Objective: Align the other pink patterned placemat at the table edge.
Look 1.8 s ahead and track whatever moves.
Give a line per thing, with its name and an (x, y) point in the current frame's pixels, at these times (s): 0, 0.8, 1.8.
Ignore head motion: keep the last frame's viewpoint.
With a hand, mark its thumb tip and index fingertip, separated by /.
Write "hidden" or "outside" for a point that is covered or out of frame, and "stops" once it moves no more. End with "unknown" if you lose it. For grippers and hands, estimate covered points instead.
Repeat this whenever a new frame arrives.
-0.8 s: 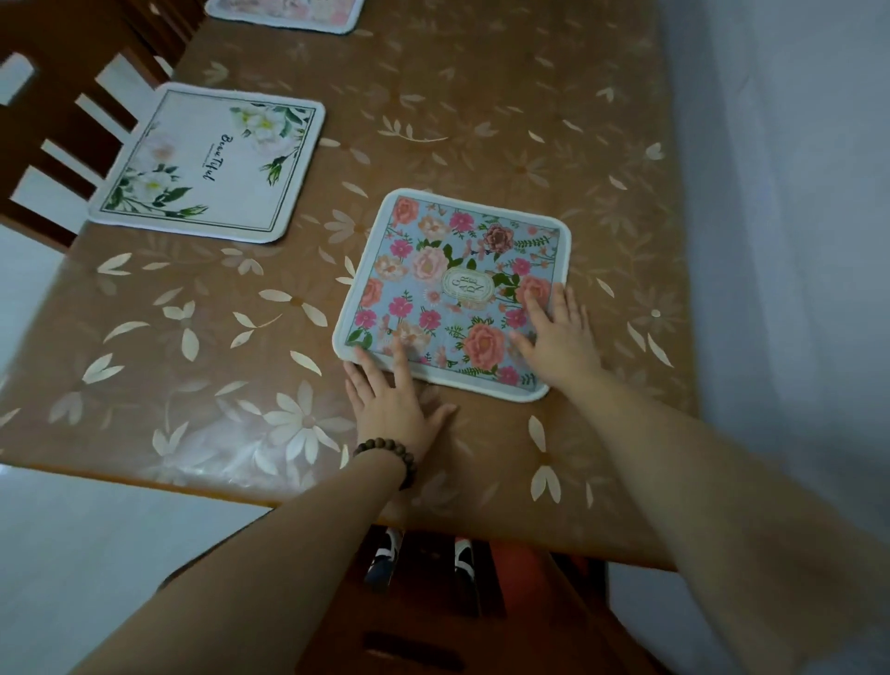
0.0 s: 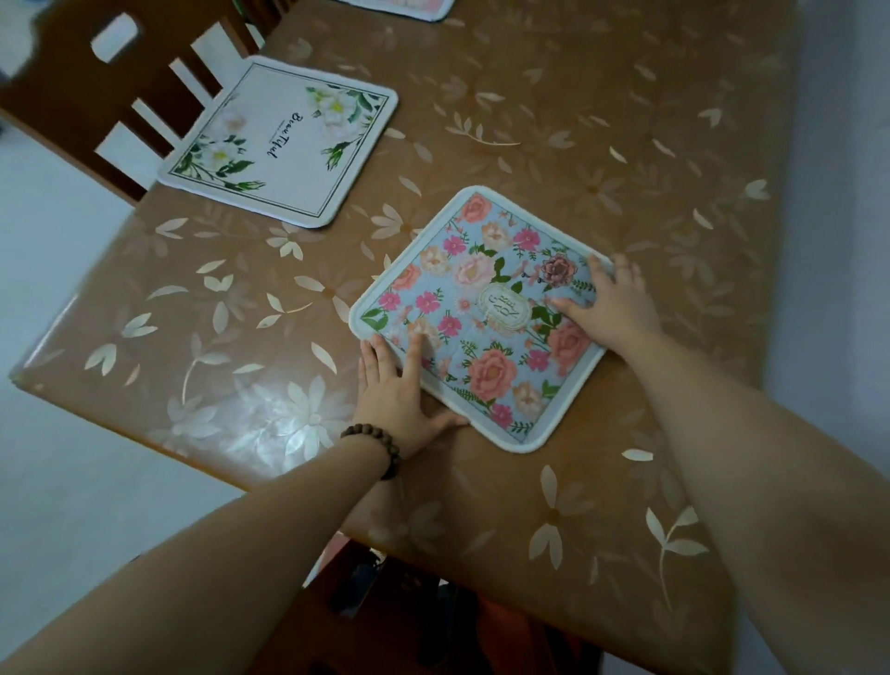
blue placemat with pink flowers: (492, 309) (470, 375) (458, 406)
left hand: (472, 411)/(414, 326) (424, 373)/(413, 298) (384, 498)/(372, 384)
right hand: (553, 297)/(593, 255) (524, 439)/(591, 417) (472, 531)/(558, 472)

